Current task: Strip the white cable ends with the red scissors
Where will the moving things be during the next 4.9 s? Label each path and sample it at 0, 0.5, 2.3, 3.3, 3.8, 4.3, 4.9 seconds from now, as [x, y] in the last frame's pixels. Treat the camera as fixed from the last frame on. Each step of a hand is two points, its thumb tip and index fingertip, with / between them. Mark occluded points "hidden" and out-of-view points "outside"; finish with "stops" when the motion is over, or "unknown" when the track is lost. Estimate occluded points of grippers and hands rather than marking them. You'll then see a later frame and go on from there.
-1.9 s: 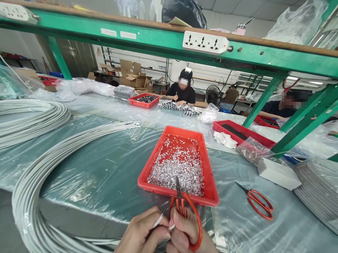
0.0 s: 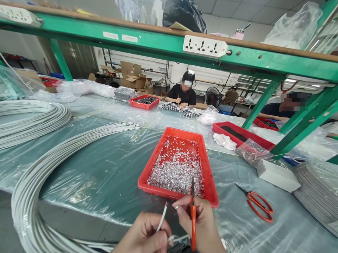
red-handled scissors: [193, 211] [197, 176] hidden hidden [192, 221] [186, 222] [190, 219]
white cable: [162, 218] [171, 205] [173, 204] [174, 207] [173, 201] [175, 208] [174, 201]
left hand: [171, 232]/[171, 244] [173, 209]/[179, 212] [176, 203]/[167, 216] [178, 208]/[170, 220] [176, 203]/[167, 215] [180, 209]/[172, 220] [179, 203]/[171, 214]
right hand: [176, 204]/[174, 210] [195, 183]/[195, 170] unknown

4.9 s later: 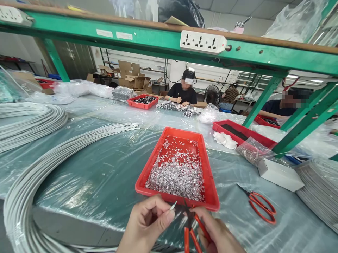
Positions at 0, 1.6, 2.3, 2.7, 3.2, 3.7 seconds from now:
red-handled scissors: [191, 225] [196, 221] [165, 203] [161, 207] [162, 214] [157, 217]
white cable: [172, 207] [176, 215] [156, 231] [142, 230] [142, 231] [139, 226]
left hand: [177, 210]/[170, 221] [177, 216]/[175, 224] [153, 221]/[157, 227] [140, 219]/[145, 222] [138, 229]/[144, 235] [130, 227]/[134, 239]
right hand: [192, 247]/[184, 221] [193, 250]/[191, 206] [158, 231]/[154, 196] [146, 225]/[151, 197] [141, 237]/[155, 200] [133, 236]/[152, 199]

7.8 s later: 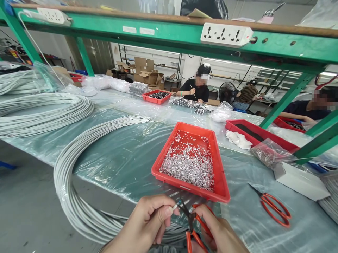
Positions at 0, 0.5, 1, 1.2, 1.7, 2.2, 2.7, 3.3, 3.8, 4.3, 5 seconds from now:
red-handled scissors: [193, 225] [208, 209] [184, 197] [181, 198] [175, 196] [184, 201] [184, 207] [182, 205] [204, 199] [205, 207] [203, 206]
white cable: [175, 207] [177, 207] [173, 200] [167, 198] [164, 196] [169, 196] [171, 196] [169, 195] [174, 199] [185, 209] [183, 213]
left hand: [177, 205]/[179, 218] [180, 202]/[181, 215] [173, 204]/[179, 210] [165, 199]/[168, 201] [159, 196]/[165, 203] [160, 191]/[164, 192] [168, 193]/[172, 200] [164, 191]/[165, 202] [178, 198]/[177, 207] [186, 213]/[188, 220] [179, 207]/[183, 218]
right hand: [194, 245]/[190, 223] [202, 213]/[200, 201] [171, 215]/[173, 188] [158, 209]/[175, 187] [161, 199]/[170, 194] [163, 203]/[170, 202] [169, 199]/[171, 207] [168, 199]/[170, 204] [184, 198]/[185, 198] [187, 200]/[191, 213] [190, 209]/[188, 219]

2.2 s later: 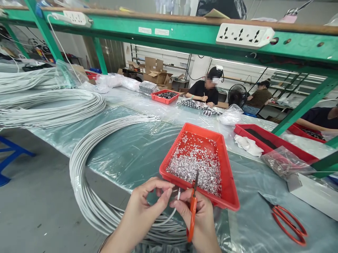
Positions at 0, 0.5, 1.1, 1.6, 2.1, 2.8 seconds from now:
red-handled scissors: [193, 204] [192, 210] [189, 208] [214, 205] [216, 213] [214, 212]
white cable: [178, 197] [179, 198] [178, 197] [183, 201] [194, 213] [192, 216]
left hand: [169, 191]/[172, 192] [177, 194]/[181, 202] [172, 192]/[174, 202] [188, 201]/[186, 210] [195, 216]/[196, 224] [188, 210]/[192, 222]
right hand: [172, 203]/[178, 204] [177, 200]/[178, 208] [176, 200]/[177, 205] [193, 201]/[194, 201] [198, 203]/[200, 218] [201, 214]/[197, 223]

